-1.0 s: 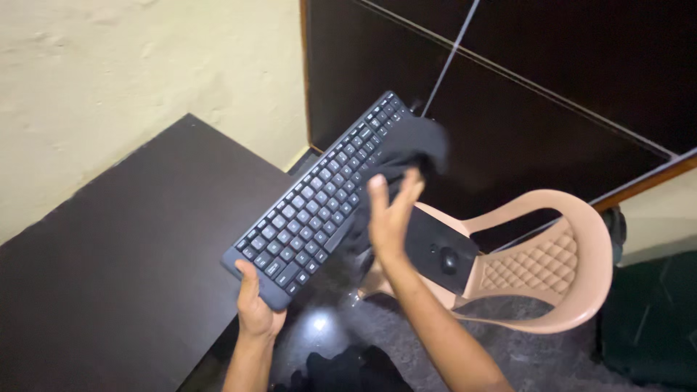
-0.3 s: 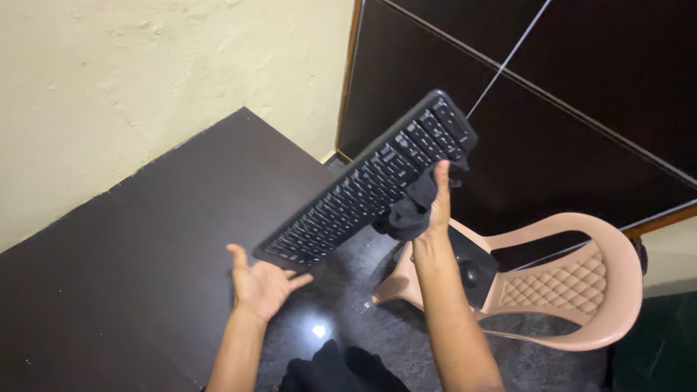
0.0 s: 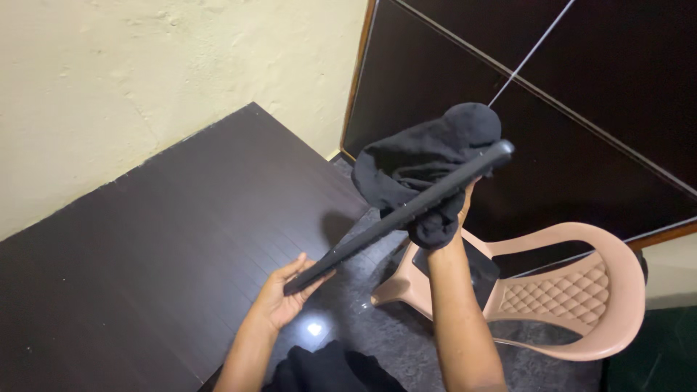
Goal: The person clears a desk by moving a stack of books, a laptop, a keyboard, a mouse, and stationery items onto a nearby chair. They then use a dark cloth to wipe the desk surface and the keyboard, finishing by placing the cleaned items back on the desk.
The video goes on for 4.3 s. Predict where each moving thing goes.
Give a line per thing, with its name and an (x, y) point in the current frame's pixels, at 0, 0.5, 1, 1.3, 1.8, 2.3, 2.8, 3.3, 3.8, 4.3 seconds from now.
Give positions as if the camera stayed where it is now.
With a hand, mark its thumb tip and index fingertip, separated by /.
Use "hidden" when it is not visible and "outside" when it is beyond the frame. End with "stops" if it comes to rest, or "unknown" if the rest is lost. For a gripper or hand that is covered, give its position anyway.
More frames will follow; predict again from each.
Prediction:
black keyboard: (399, 218) (431, 223) (308, 206) (316, 217) (304, 215) (282, 235) (246, 242) (232, 266) (199, 279) (223, 271)
dark cloth: (425, 166) (431, 138) (362, 178) (306, 214) (289, 223) (365, 187) (360, 204) (272, 184) (228, 257) (315, 247)
left hand: (295, 251)/(318, 261) (302, 246)/(323, 244) (237, 223)/(240, 219) (243, 241)/(249, 234) (225, 240)/(234, 235) (180, 254)/(200, 244) (99, 271)/(151, 253) (111, 300)/(149, 293) (65, 342)/(112, 320) (110, 326)/(133, 313)
right hand: (473, 166)/(437, 153) (484, 163)/(453, 146) (370, 201)/(374, 178) (303, 241)/(294, 214) (285, 268)/(278, 242) (362, 225)/(352, 200) (359, 217)/(337, 192) (283, 219)/(274, 201) (214, 292)/(196, 265) (309, 207)/(309, 209)

